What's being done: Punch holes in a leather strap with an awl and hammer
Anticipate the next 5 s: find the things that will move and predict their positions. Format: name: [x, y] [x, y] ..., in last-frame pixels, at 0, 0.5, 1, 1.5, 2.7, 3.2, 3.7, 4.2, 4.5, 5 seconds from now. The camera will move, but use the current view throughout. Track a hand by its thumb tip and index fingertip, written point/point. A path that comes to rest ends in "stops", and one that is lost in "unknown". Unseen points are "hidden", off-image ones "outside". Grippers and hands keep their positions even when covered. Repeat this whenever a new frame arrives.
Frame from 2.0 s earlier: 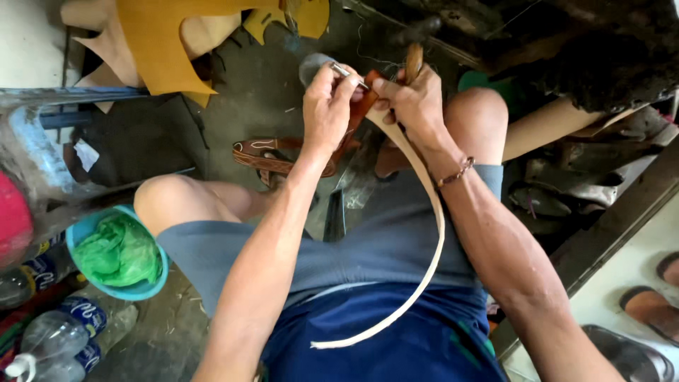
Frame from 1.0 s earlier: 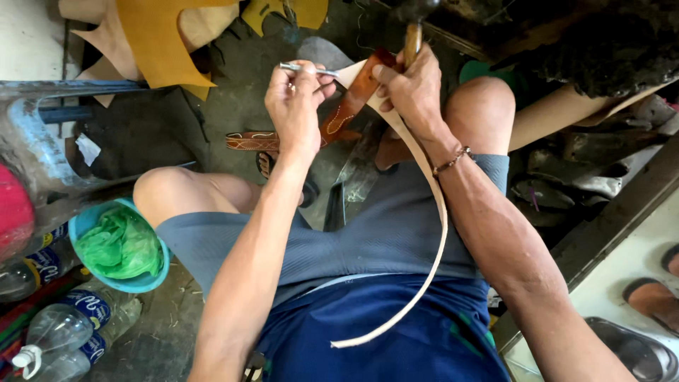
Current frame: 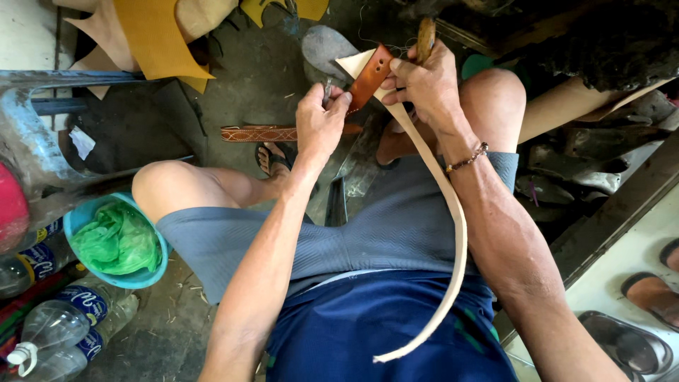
brown stitched leather belt: [360, 93] [365, 99] [366, 108] [367, 112] [359, 105] [352, 107] [347, 107] [359, 114] [364, 115] [370, 109]
long pale leather scrap strip: [456, 208] [448, 202] [444, 194] [442, 195] [457, 210] [446, 199] stops
metal hole punch (awl): [327, 91] [335, 98] [340, 100] [341, 104] [334, 96] [330, 84] [324, 85] [335, 86] [336, 83] [342, 94]
left hand: [348, 96]/[344, 101] [352, 101]/[348, 110] [357, 105]/[351, 112] [358, 107]/[353, 115] [352, 98]/[350, 98] [352, 88]/[350, 93] [345, 91]/[341, 95] [357, 93]/[349, 100] [362, 91]/[356, 94] [364, 104]/[365, 85]

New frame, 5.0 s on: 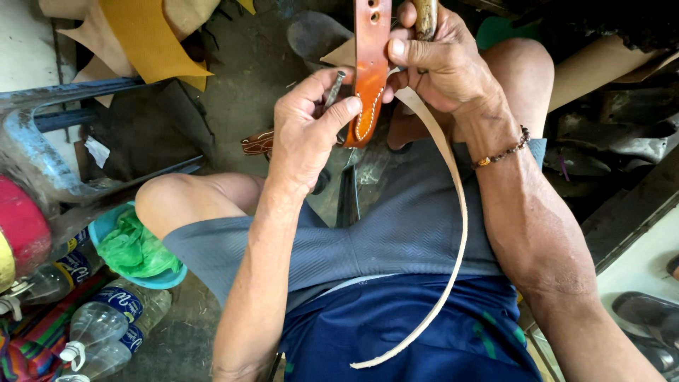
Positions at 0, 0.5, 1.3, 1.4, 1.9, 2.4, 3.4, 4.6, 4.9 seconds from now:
brown stitched leather belt: [367, 104] [364, 90] [360, 94] [360, 85] [357, 78] [354, 71] stops
long pale leather scrap strip: [462, 197] [461, 197] [458, 195] [459, 195] [469, 205] [466, 201] [469, 203] [469, 209] [472, 209]
wooden-handled hammer: [425, 17] [411, 19] [422, 15] [420, 15] [414, 18] [422, 17] hidden hidden hidden
metal hole punch (awl): [333, 91] [326, 81] [321, 49] [326, 47] [337, 42] [335, 38] [343, 42] [350, 33] [348, 34]
left hand: [359, 100]/[358, 78] [355, 92]/[355, 74] [325, 64]/[333, 47] [333, 59]/[339, 51] [337, 44]/[341, 37] [335, 40]/[337, 37] [344, 46]/[351, 45] [354, 43]/[355, 35] [350, 44]/[354, 40]
right hand: [392, 50]/[404, 23] [377, 68]/[393, 36] [380, 41]/[406, 24] [379, 41]/[405, 24] [376, 45]/[399, 30] [374, 38]/[404, 27] [375, 35]/[387, 30] [407, 15]/[417, 45] [410, 16]/[423, 43]

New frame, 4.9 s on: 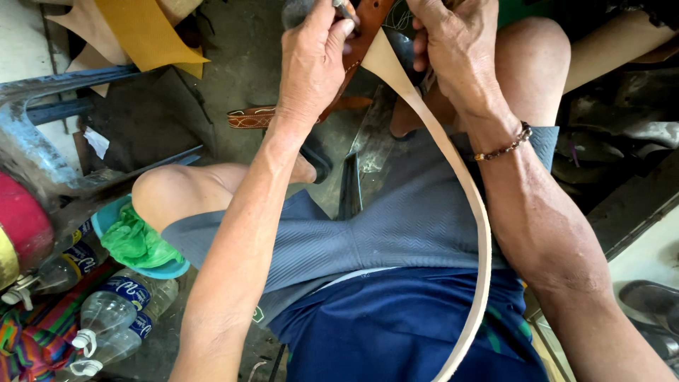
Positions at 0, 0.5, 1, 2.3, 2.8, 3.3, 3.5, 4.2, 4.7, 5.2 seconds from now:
brown stitched leather belt: [355, 53] [361, 40] [281, 117] [271, 119] [275, 130] [336, 98] [339, 87] [356, 44] [330, 75] [341, 57]
long pale leather scrap strip: [476, 199] [478, 202] [470, 193] [473, 199] [469, 202] [456, 188] [455, 190] [439, 187] [443, 197] [451, 197]
wooden-handled hammer: hidden [498, 4] hidden outside outside outside outside outside outside outside
metal hole punch (awl): [343, 11] [354, 17] [372, 24] hidden hidden [326, 8] [329, 22] [343, 33] hidden hidden
left hand: [346, 21]/[350, 17] [355, 30]/[355, 12] [358, 36]/[365, 17] [354, 36]/[361, 11] [363, 39]/[366, 24] [338, 8]/[341, 17] [325, 12]/[335, 19] [343, 36]/[347, 28] [379, 88]/[392, 71] [315, 68]/[310, 55]
right hand: outside/[425, 19] outside/[459, 22] [582, 91]/[584, 161] [517, 80]/[519, 59] [430, 19]/[438, 38] [364, 39]/[395, 29] [363, 40]/[396, 26] [366, 9]/[397, 1] [369, 9]/outside outside

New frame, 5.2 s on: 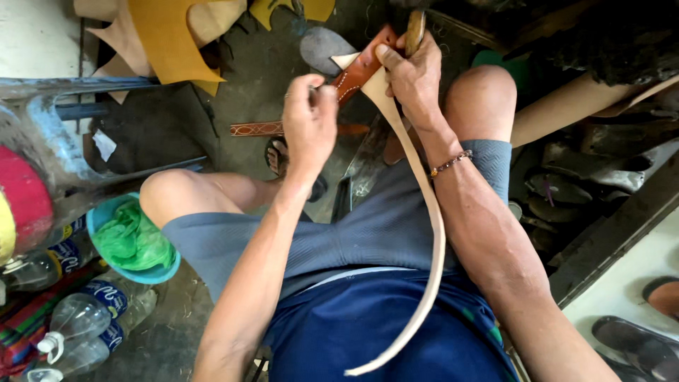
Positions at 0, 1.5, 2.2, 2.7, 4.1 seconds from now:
brown stitched leather belt: [348, 85] [348, 103] [343, 108] [342, 111] [362, 92]
long pale leather scrap strip: [435, 212] [428, 200] [434, 203] [437, 208] [439, 214]
wooden-handled hammer: [415, 30] [438, 36] [428, 34] [421, 37] [421, 44]
left hand: [326, 90]/[323, 80] [348, 123]/[333, 100] [341, 132]/[324, 109] [339, 135]/[322, 116] [355, 61]/[352, 39]
right hand: [382, 43]/[401, 45] [392, 46]/[420, 46] [381, 55]/[412, 49] [379, 60]/[406, 52] [380, 59]/[409, 57]

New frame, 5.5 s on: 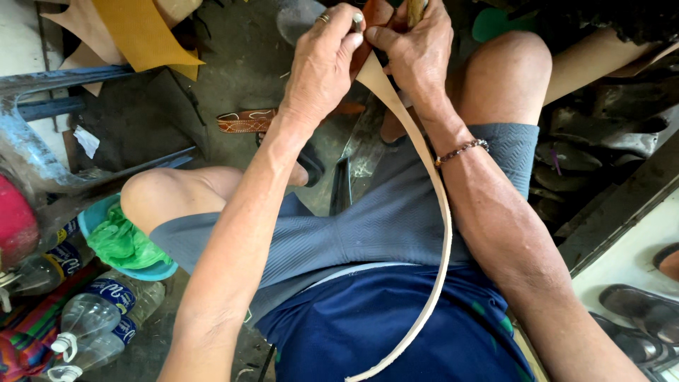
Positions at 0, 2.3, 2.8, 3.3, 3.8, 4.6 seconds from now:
brown stitched leather belt: [356, 62] [270, 129] [274, 125] [336, 87] [345, 71] [349, 75]
wooden-handled hammer: [415, 11] [418, 55] [399, 16] [402, 21] [405, 19] [411, 18]
metal hole punch (awl): [358, 21] hidden [363, 45] [305, 33] [325, 60] [326, 65]
left hand: [357, 37]/[362, 30] [360, 57]/[368, 42] [363, 44]/[360, 45] [299, 21]/[316, 17] [332, 68]/[329, 50] [334, 73]/[333, 56]
right hand: [368, 29]/[401, 23] [401, 68]/[426, 78] [375, 47]/[392, 40] [365, 51]/[394, 41] [367, 46]/[393, 40] [375, 35]/[398, 35]

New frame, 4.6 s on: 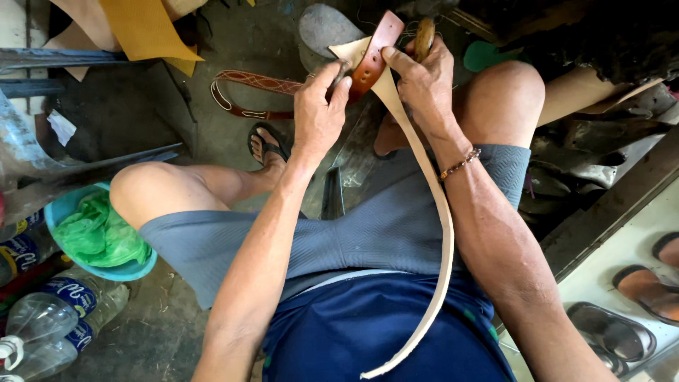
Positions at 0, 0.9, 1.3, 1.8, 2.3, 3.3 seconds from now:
metal hole punch (awl): [342, 71] [338, 68] [339, 60] [362, 41] [366, 39] [367, 50]
left hand: [348, 79]/[349, 63] [355, 66]/[346, 73] [342, 70]/[343, 69] [367, 46]/[369, 43] [370, 43]/[371, 40] [371, 55]/[377, 52]

